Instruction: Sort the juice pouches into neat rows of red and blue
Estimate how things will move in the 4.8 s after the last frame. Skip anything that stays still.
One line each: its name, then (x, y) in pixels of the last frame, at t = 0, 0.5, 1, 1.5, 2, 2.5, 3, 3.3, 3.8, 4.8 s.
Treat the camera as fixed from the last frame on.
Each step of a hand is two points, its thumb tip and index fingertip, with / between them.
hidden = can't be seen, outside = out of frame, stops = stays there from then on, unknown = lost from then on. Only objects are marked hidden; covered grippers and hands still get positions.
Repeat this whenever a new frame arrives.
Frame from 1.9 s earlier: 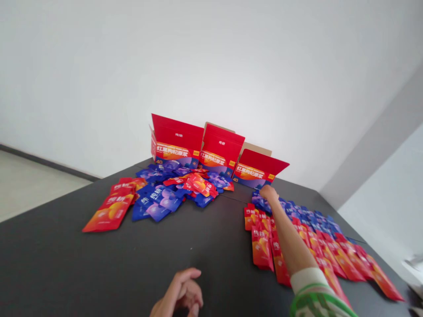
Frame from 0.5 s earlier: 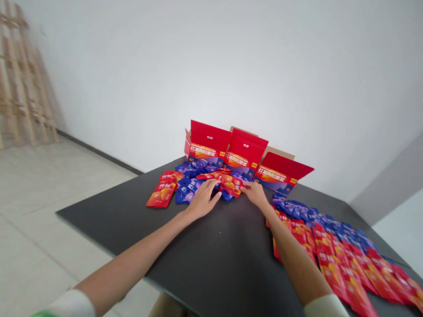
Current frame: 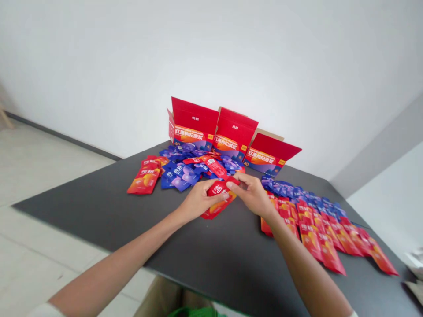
red juice pouch: (219, 198) (233, 214) (238, 221) (235, 224) (239, 230) (233, 221) (224, 210) (225, 212) (229, 215) (241, 202)
left hand: (228, 193)/(223, 197) (237, 194)/(235, 204) (239, 196)/(239, 207) (240, 202)/(233, 216) (245, 215)/(242, 223) (233, 196)/(227, 213) (222, 187)/(216, 203) (224, 188)/(217, 205) (228, 191)/(221, 208) (231, 198)/(228, 214)
right hand: (227, 186)/(231, 193) (243, 193)/(239, 203) (244, 195)/(239, 209) (240, 202)/(241, 213) (241, 199)/(245, 213) (241, 199)/(239, 215) (221, 220)/(223, 234) (221, 219)/(217, 230) (227, 210)/(226, 224) (244, 204)/(235, 215)

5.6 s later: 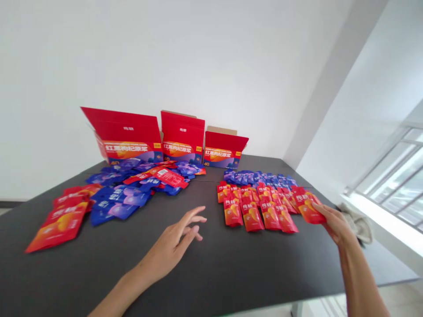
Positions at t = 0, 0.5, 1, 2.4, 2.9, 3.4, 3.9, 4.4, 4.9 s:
red juice pouch: (308, 206) (300, 216) (294, 213) (294, 220) stops
red juice pouch: (171, 178) (171, 178) (171, 178) (172, 180) (176, 228) (175, 247) (176, 247) (178, 255) (179, 261)
left hand: (197, 227)/(204, 210) (199, 227)/(204, 206) (198, 227)/(204, 208) (149, 205)/(146, 193) (185, 218)/(187, 218) (186, 220)/(187, 229) (185, 220)/(189, 230) (188, 230)/(186, 243) (195, 234)/(190, 250)
right hand: (309, 205)/(310, 209) (299, 211)/(302, 217) (293, 218)/(289, 211) (187, 179)/(188, 182) (187, 205)/(191, 204) (188, 222)/(189, 238) (181, 236)/(181, 240) (186, 225)/(188, 238) (186, 221)/(195, 232)

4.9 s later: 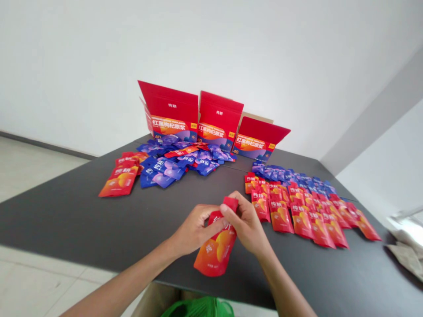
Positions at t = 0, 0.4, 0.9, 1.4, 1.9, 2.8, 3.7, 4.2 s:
red juice pouch: (217, 241) (218, 240) (220, 226) (234, 216) (361, 228) (360, 245) stops
red juice pouch: (182, 151) (182, 151) (182, 151) (182, 151) (182, 151) (182, 151) (177, 155) (175, 168)
left hand: (231, 219)/(223, 232) (232, 224)/(230, 230) (224, 206)/(225, 217) (215, 199)/(213, 216) (227, 211)/(227, 199) (209, 189)/(206, 175) (166, 175)/(161, 167) (175, 169)/(173, 161)
right hand: (225, 205)/(231, 216) (229, 203)/(234, 214) (229, 206)/(231, 218) (246, 203)/(243, 206) (353, 219)/(354, 222) (312, 195)/(308, 196) (183, 156)/(184, 150) (182, 166)/(181, 173)

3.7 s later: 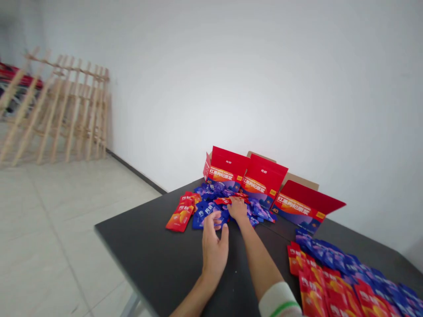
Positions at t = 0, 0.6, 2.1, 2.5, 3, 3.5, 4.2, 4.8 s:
red juice pouch: (225, 201) (230, 218) (254, 279) (255, 286) (274, 261) (305, 296) (307, 301) (307, 301)
red juice pouch: (180, 218) (180, 218) (180, 218) (180, 218) (180, 218) (180, 218) (180, 218) (185, 207)
left hand: (223, 223)/(221, 214) (233, 220)/(229, 209) (258, 251)/(252, 271) (260, 252)/(254, 272) (257, 247)/(257, 253) (259, 255)/(258, 253) (251, 243)/(251, 236) (193, 209)/(191, 203)
right hand: (230, 203)/(231, 197) (236, 217)/(234, 223) (261, 255)/(259, 267) (255, 281)/(254, 285) (279, 275)/(283, 292) (307, 303)/outside (270, 265)/(272, 274) (218, 230)/(220, 211)

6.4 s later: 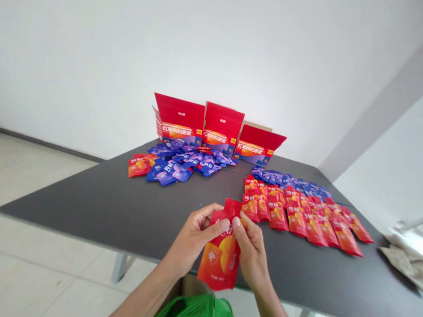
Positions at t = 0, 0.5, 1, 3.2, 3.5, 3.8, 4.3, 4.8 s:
red juice pouch: (222, 248) (236, 251) (232, 244) (378, 252) (363, 245) (360, 247) (360, 243) hidden
left hand: (230, 222)/(229, 221) (241, 237)/(241, 240) (235, 223)/(233, 232) (233, 224)/(234, 226) (240, 227)/(240, 228) (238, 225)/(237, 228) (238, 226)/(238, 228) (233, 220)/(233, 220)
right hand: (233, 221)/(224, 232) (242, 230)/(241, 242) (231, 248)/(227, 250) (382, 236)/(391, 238) (361, 232)/(359, 236) (355, 227)/(352, 231) (359, 225)/(356, 227) (334, 215)/(330, 215)

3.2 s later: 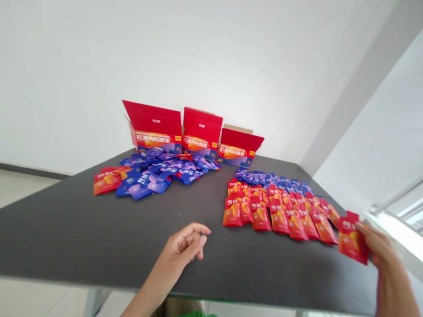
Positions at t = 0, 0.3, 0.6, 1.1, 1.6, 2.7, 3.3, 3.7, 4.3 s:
red juice pouch: (353, 239) (342, 234) (340, 235) (339, 232) hidden hidden hidden hidden (310, 248)
red juice pouch: (106, 182) (106, 182) (106, 182) (106, 182) (106, 182) (106, 182) (117, 180) (139, 190) (197, 263)
left hand: (208, 235)/(211, 236) (217, 236)/(219, 237) (215, 235)/(216, 238) (215, 236)/(217, 237) (209, 229)/(212, 229) (112, 198)/(109, 193) (106, 171)/(101, 163) (117, 191)/(121, 186) (190, 230)/(196, 244)
right hand: (354, 223)/(361, 224) (339, 221)/(338, 226) (334, 217)/(332, 221) (337, 214)/(334, 217) (312, 209)/(309, 210) (121, 201)/(126, 180) (132, 202)/(135, 190) (137, 194)/(142, 191) (196, 235)/(191, 238)

